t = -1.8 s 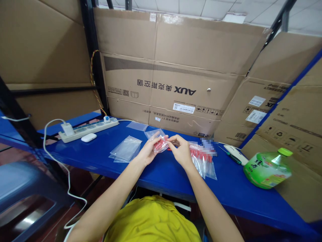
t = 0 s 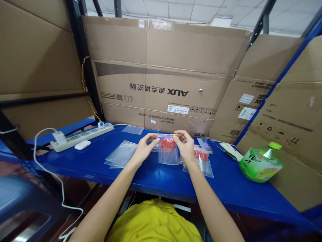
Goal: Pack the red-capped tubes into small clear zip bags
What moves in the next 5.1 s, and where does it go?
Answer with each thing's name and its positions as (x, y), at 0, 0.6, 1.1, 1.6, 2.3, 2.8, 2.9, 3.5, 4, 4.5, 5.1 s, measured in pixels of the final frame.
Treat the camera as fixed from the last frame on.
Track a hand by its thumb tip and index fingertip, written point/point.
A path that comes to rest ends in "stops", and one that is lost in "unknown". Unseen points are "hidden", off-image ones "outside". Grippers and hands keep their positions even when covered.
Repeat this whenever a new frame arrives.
clear zip bag of red-capped tubes: (168, 149) (160, 151) (163, 153) (166, 153) (165, 151) (165, 152) (164, 151) (164, 151) (175, 151) (218, 158) (220, 171)
left hand: (160, 138)/(159, 137) (159, 137)/(157, 141) (163, 140)/(162, 143) (164, 142)/(164, 144) (160, 138)/(159, 141) (163, 141)/(162, 143) (162, 139)/(160, 143) (163, 140)/(160, 144) (162, 139)/(160, 143) (145, 133)/(145, 135) (126, 145)/(122, 141)
right hand: (173, 136)/(174, 134) (162, 143)/(162, 143) (164, 143)/(166, 145) (164, 144)/(166, 146) (164, 141)/(165, 143) (164, 142)/(165, 144) (165, 142)/(165, 144) (166, 141)/(165, 145) (176, 137)/(176, 143) (210, 143)/(211, 148) (195, 130)/(196, 127)

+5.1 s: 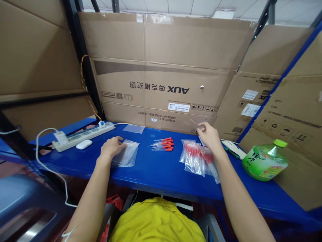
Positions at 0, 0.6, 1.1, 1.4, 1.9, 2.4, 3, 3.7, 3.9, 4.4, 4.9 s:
clear zip bag of red-capped tubes: (213, 165) (213, 165) (213, 165) (213, 165) (213, 165) (213, 165) (224, 169) stops
small clear zip bag: (126, 153) (136, 141) (155, 143) (154, 145) (156, 141) (157, 137) (145, 138) (144, 133) (143, 133) (146, 133) (147, 133)
left hand: (127, 144)/(123, 140) (136, 133)/(134, 131) (154, 138)/(153, 133) (152, 137)/(152, 130) (155, 137)/(152, 142) (149, 135)/(150, 141) (144, 132)/(144, 139) (149, 133)/(150, 136) (147, 133)/(149, 136) (148, 133)/(150, 136) (150, 135)/(151, 137)
right hand: (197, 128)/(198, 125) (160, 138)/(157, 136) (160, 135)/(158, 136) (157, 138)/(157, 140) (154, 140)/(154, 143) (163, 141)/(163, 146) (216, 163)/(212, 163) (153, 135)/(151, 132) (147, 135)/(146, 132) (154, 132)/(153, 134) (152, 135)/(153, 131)

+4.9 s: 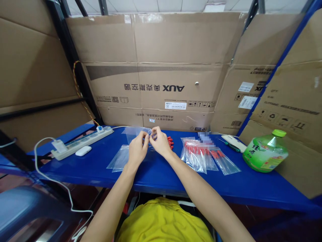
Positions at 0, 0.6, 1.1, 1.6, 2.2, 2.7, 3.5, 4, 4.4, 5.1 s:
small clear zip bag: (142, 134) (146, 132) (135, 136) (130, 139) (129, 139) (127, 138) (127, 136) (134, 136) (129, 137) (130, 138)
red-capped tube: hidden hidden hidden (162, 140) (162, 140) (160, 132) (135, 143) (135, 140) hidden hidden
left hand: (148, 136)/(149, 138) (144, 130)/(147, 135) (137, 132)/(138, 129) (127, 132)/(130, 135) (128, 133)/(132, 133) (123, 134)/(127, 135) (129, 133)/(131, 129) (136, 134)/(138, 128) (131, 135)/(131, 131) (131, 135)/(132, 130)
right hand: (150, 136)/(150, 132) (157, 134)/(153, 133) (148, 140)/(143, 133) (170, 140)/(167, 140) (171, 141)/(169, 140) (165, 131)/(165, 131) (140, 147)/(138, 143) (141, 145)/(140, 145) (148, 142)/(143, 141) (172, 144)/(172, 143)

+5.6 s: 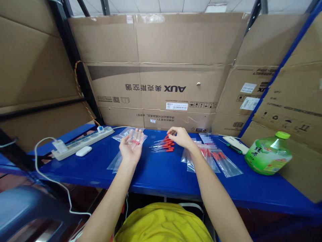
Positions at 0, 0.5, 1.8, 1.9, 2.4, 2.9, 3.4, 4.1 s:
small clear zip bag: (130, 137) (129, 135) (136, 135) (137, 135) (135, 139) (137, 138) (135, 139) (133, 139)
red-capped tube: (164, 139) (156, 133) (140, 140) (141, 140) (138, 142) hidden hidden hidden
left hand: (131, 135)/(132, 130) (128, 133)/(131, 128) (142, 135)/(144, 125) (142, 134)/(144, 125) (138, 135)/(143, 129) (141, 135)/(142, 129) (138, 136)/(141, 131) (135, 136)/(138, 131)
right hand: (170, 136)/(168, 135) (163, 134)/(164, 132) (145, 141)/(145, 142) (145, 142)/(145, 144) (144, 145)/(142, 140) (147, 141)/(147, 139) (173, 153)/(172, 151) (173, 153)/(169, 151)

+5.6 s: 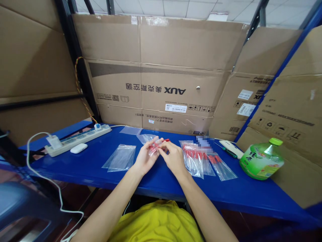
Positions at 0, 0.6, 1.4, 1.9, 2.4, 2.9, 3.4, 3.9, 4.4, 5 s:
small clear zip bag: (150, 143) (142, 144) (140, 143) (137, 143) (141, 142) (149, 142) (153, 142) stops
left hand: (155, 141)/(158, 136) (147, 142)/(147, 136) (142, 141)/(143, 136) (139, 141)/(140, 136) (145, 140)/(147, 134) (154, 143)/(157, 134) (156, 144)/(161, 135) (157, 145)/(163, 138) (155, 143)/(163, 138) (153, 140)/(162, 139)
right hand: (160, 148)/(158, 149) (170, 150)/(168, 145) (167, 154)/(167, 150) (169, 148)/(170, 147) (168, 147)/(169, 148) (164, 149)/(162, 147) (165, 148)/(163, 146) (165, 149)/(170, 153) (166, 149)/(165, 145) (161, 145)/(160, 143)

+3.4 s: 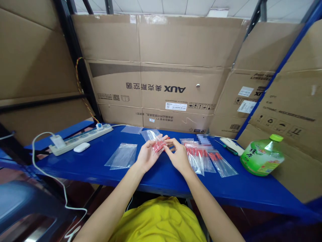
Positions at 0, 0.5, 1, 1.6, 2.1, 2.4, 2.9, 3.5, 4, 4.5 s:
small clear zip bag: (154, 141) (156, 142) (155, 143) (155, 142) (144, 140) (138, 141) (135, 141) (140, 141) (146, 139) (149, 139)
red-capped tube: hidden hidden hidden hidden hidden (160, 144) (162, 140) (160, 138) (154, 139) (152, 140)
left hand: (157, 142)/(161, 133) (158, 143)/(164, 136) (156, 141)/(164, 137) (154, 139)/(163, 137) (144, 136)/(147, 131) (138, 138)/(139, 132) (134, 138)/(134, 134) (144, 139)/(140, 130) (152, 142)/(149, 130) (154, 141)/(157, 131)
right hand: (165, 146)/(164, 143) (166, 147)/(171, 151) (166, 147)/(166, 143) (162, 143)/(161, 141) (165, 149)/(165, 147) (167, 152)/(165, 150) (171, 141)/(170, 140) (165, 142)/(164, 142) (161, 141)/(158, 140) (160, 142)/(162, 140)

